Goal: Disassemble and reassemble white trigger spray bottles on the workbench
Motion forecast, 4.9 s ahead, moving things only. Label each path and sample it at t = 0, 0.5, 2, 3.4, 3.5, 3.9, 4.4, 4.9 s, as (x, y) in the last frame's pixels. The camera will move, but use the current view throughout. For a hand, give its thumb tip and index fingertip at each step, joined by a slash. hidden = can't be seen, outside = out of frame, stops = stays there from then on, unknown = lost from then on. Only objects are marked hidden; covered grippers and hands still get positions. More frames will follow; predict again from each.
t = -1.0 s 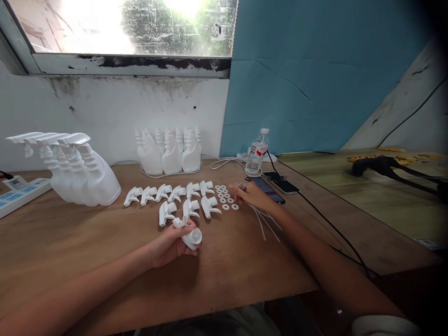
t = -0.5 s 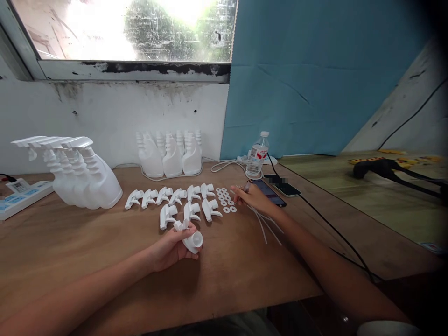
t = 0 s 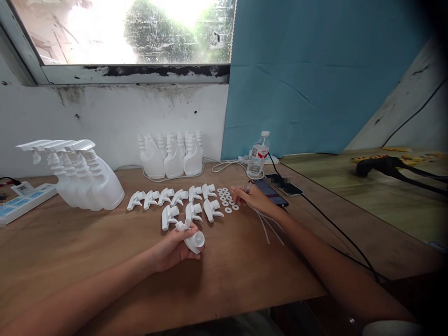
white trigger spray head: (192, 239) (192, 238) (193, 239) (193, 239) (193, 239) (194, 239) (142, 197) (148, 217)
left hand: (197, 229)/(196, 232) (197, 229)/(195, 232) (196, 230)/(199, 233) (196, 229)/(199, 233) (196, 230)/(199, 233) (194, 244)/(200, 231) (145, 197)/(143, 190) (147, 221)/(149, 218)

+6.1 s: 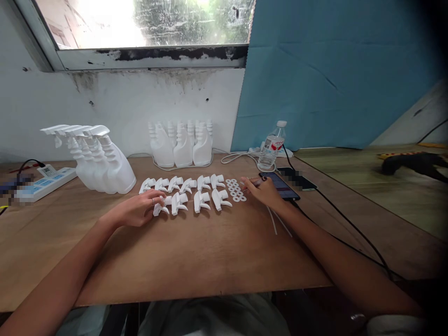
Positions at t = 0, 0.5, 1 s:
left hand: (153, 211)/(163, 209) (152, 211)/(164, 208) (101, 146)/(100, 135)

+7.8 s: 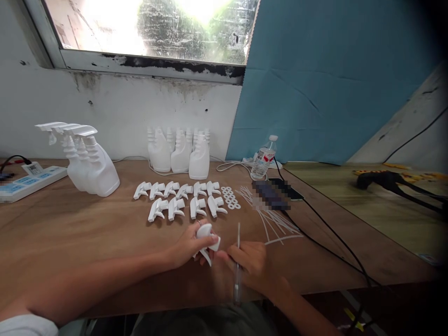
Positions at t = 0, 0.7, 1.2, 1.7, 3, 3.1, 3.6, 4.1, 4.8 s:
white trigger spray head: (207, 239) (195, 231) (195, 231) (198, 231) (201, 234) (201, 233) (201, 232) (199, 234) (197, 235)
clear-handled screwdriver: (237, 271) (260, 184) (254, 204) (246, 233) (248, 243) (248, 245) (245, 241) (246, 248) (245, 226)
left hand: (217, 236)/(210, 236) (201, 211)/(199, 222) (200, 209)/(197, 223) (201, 210)/(199, 220) (205, 213)/(202, 222) (204, 212)/(202, 222) (205, 214)/(201, 220) (205, 214)/(201, 223) (206, 215)/(203, 226)
right hand: (225, 250)/(235, 262) (255, 180)/(255, 179) (231, 199)/(231, 198) (224, 230)/(223, 229) (228, 235)/(224, 241) (228, 235)/(224, 240) (223, 228)/(220, 239) (226, 233)/(220, 245) (225, 221)/(222, 228)

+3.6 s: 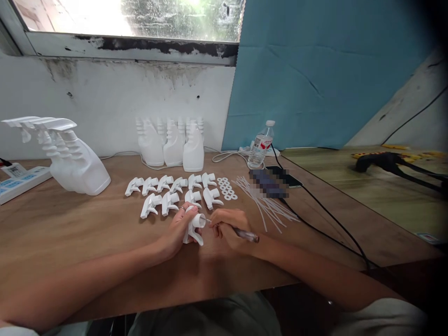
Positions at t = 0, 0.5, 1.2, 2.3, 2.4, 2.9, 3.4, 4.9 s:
white trigger spray head: (195, 226) (193, 229) (191, 230) (195, 232) (195, 231) (195, 232) (195, 233) (132, 195)
clear-handled screwdriver: (241, 233) (241, 241) (240, 218) (252, 203) (263, 189) (245, 196) (250, 189) (247, 188)
white ring gasket: hidden hidden (197, 224) (217, 205) (227, 193) (232, 201) (231, 205) (231, 205)
left hand: (199, 207)/(195, 214) (198, 208)/(195, 217) (199, 209)/(197, 220) (203, 210)/(199, 220) (204, 211)/(198, 220) (205, 212)/(199, 220) (205, 212)/(200, 220) (131, 183)/(127, 184)
right hand: (218, 221)/(214, 232) (220, 227)/(215, 239) (219, 214)/(216, 222) (220, 203)/(231, 203) (228, 193)/(238, 193) (234, 204)/(238, 202) (231, 201)/(239, 199) (228, 193)/(236, 196)

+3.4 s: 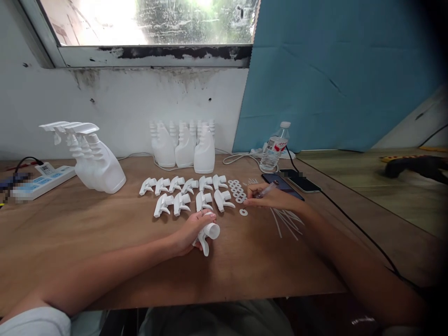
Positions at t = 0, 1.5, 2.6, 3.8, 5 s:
white trigger spray head: (207, 234) (147, 194) (149, 203) stops
clear-handled screwdriver: (264, 192) (261, 191) (261, 190) (262, 192) (274, 187)
left hand: (218, 213)/(212, 222) (146, 183)/(142, 184) (149, 198)/(148, 197) (144, 189)/(142, 193) (116, 176)/(91, 171)
right hand: (243, 204)/(252, 202) (240, 196)/(249, 199) (240, 196)/(249, 199) (240, 196)/(251, 199) (248, 186)/(254, 198)

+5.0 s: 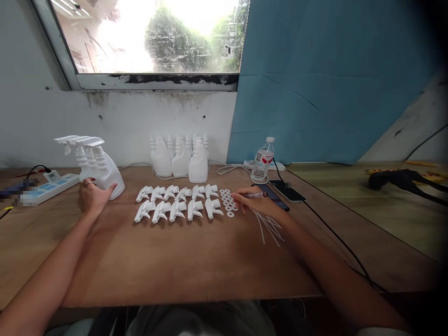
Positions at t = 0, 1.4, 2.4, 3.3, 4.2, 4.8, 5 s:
white trigger spray head: (94, 143) (224, 170) (273, 167) (213, 237) (206, 240) (207, 244) (205, 246)
white plastic bottle: (109, 177) (168, 185) (179, 164) stops
clear-handled screwdriver: (253, 195) (233, 178) (296, 172) (239, 248) (253, 262) (260, 266) (260, 263)
translucent dip tube: hidden hidden (244, 127) (275, 211) (286, 227) (288, 226) (273, 215)
left hand: (116, 183)/(93, 179) (159, 173)/(163, 169) (171, 171)/(171, 167) (212, 235)/(219, 228) (208, 232)/(210, 235) (208, 237)/(209, 237) (207, 239)/(208, 239)
right hand: (231, 193)/(237, 205) (215, 175)/(217, 169) (270, 164)/(279, 156) (218, 235)/(222, 231) (232, 235)/(222, 239) (240, 237)/(228, 249) (240, 236)/(234, 255)

